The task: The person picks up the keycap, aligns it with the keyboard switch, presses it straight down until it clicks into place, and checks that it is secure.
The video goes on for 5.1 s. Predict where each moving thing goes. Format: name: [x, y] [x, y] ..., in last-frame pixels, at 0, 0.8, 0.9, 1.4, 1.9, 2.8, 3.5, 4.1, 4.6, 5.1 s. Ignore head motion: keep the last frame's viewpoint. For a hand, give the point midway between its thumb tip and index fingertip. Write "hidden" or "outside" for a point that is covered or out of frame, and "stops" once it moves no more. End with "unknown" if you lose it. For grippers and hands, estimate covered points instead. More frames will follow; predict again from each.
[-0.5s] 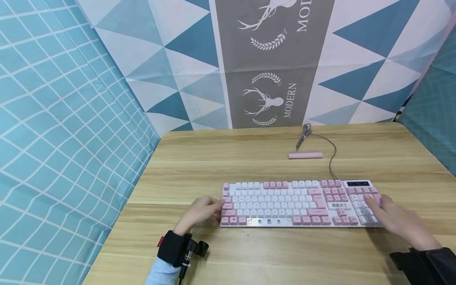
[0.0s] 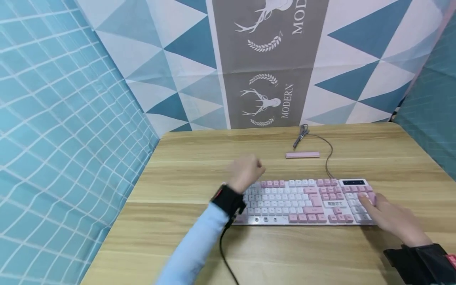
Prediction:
pink spacebar keycap: [303, 154] [304, 155] [304, 155] [296, 160] [264, 193] [265, 213] [266, 217] stops
left hand: [255, 174] [285, 151] [287, 151] [274, 167] [243, 199] [247, 217] [246, 215] stops
right hand: [369, 197] [369, 194] [371, 194] [373, 197] [346, 195] [276, 218] [273, 220] [274, 220] [275, 222] [277, 223]

